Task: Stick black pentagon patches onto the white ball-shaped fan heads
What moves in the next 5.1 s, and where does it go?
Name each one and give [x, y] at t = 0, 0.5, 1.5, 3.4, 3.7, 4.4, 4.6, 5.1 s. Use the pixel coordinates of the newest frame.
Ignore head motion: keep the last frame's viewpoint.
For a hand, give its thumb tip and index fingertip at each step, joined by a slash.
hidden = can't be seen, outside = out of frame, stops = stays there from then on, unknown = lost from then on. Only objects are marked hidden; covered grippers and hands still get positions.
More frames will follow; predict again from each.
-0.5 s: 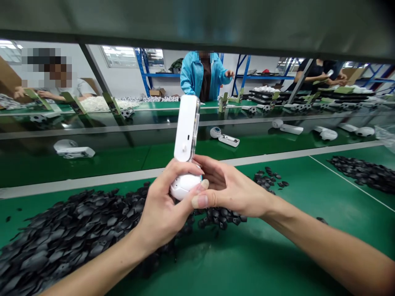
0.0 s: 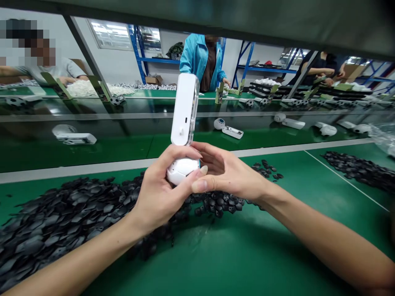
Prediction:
white ball-head handheld fan: [185, 133] [162, 125] [185, 132] [227, 138] stops
white ball-head handheld fan: [74, 136] [74, 136] [74, 136] [140, 137] [138, 135] [156, 158] [165, 179] [190, 209]
black pentagon patch: hidden hidden hidden hidden hidden hidden [207, 186] [214, 153]
left hand: [206, 165]/[200, 162] [177, 126]/[172, 122] [206, 176]/[194, 150] [151, 118]/[146, 115] [144, 119]/[142, 119] [164, 106]/[163, 122] [183, 145]/[172, 136] [205, 205]/[203, 181]
right hand: [189, 184]/[180, 143] [203, 180]/[203, 179] [199, 156]/[197, 156] [201, 162]/[195, 157] [205, 172]/[207, 175] [206, 166]/[202, 173] [227, 186]/[214, 201] [214, 154]/[211, 153]

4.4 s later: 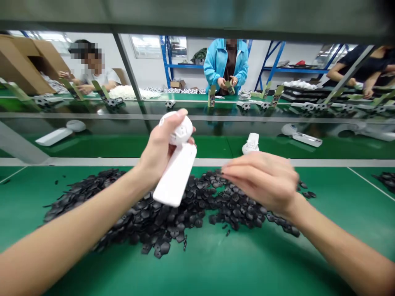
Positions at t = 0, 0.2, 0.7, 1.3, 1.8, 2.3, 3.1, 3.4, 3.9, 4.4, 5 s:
white ball-head handheld fan: [177, 158] [187, 181] [208, 217] [210, 219] [205, 218] [201, 223] [203, 228] [202, 222] [205, 219] [188, 190] [190, 196]
black pentagon patch: hidden [228, 195] [238, 160] [226, 203] [216, 198] hidden hidden [213, 213] [216, 214] [185, 176] [187, 176]
left hand: [190, 109]/[186, 124] [207, 149]/[195, 138] [223, 214]/[222, 187] [217, 207]/[223, 184] [236, 201]/[216, 185] [229, 212]/[216, 199] [231, 219]/[218, 199] [228, 234]/[216, 194] [231, 229]/[219, 194] [213, 180]/[186, 156] [213, 182]/[192, 161]
right hand: [226, 172]/[221, 180] [252, 200]/[235, 214] [238, 162]/[235, 160] [226, 217]/[231, 199] [225, 201]/[249, 197] [215, 232]/[199, 167] [208, 248]/[189, 192] [217, 245]/[190, 184] [201, 201]/[201, 189] [224, 215]/[222, 211] [226, 219]/[223, 228]

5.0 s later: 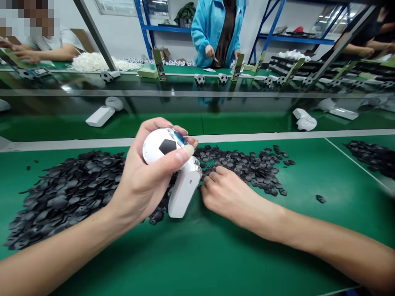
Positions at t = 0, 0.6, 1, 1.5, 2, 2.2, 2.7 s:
white ball-head handheld fan: [175, 169] [175, 200] [167, 201] [188, 197] [181, 208] [181, 209] [184, 205]
black pentagon patch: [167, 146] [170, 213] [153, 176] hidden hidden hidden hidden
black pentagon patch: hidden [219, 145] [208, 161] [199, 165] hidden hidden hidden
left hand: [195, 151]/[172, 131] [195, 218]/[190, 189] [177, 174]/[172, 160] [203, 141]/[196, 147] [216, 161]/[203, 161] [214, 162]/[205, 161] [215, 149]/[204, 159]
right hand: [213, 189]/[211, 197] [218, 142]/[218, 149] [209, 158]/[210, 166] [199, 161]/[207, 167] [189, 189]/[211, 173] [188, 188]/[209, 168] [186, 175]/[203, 160]

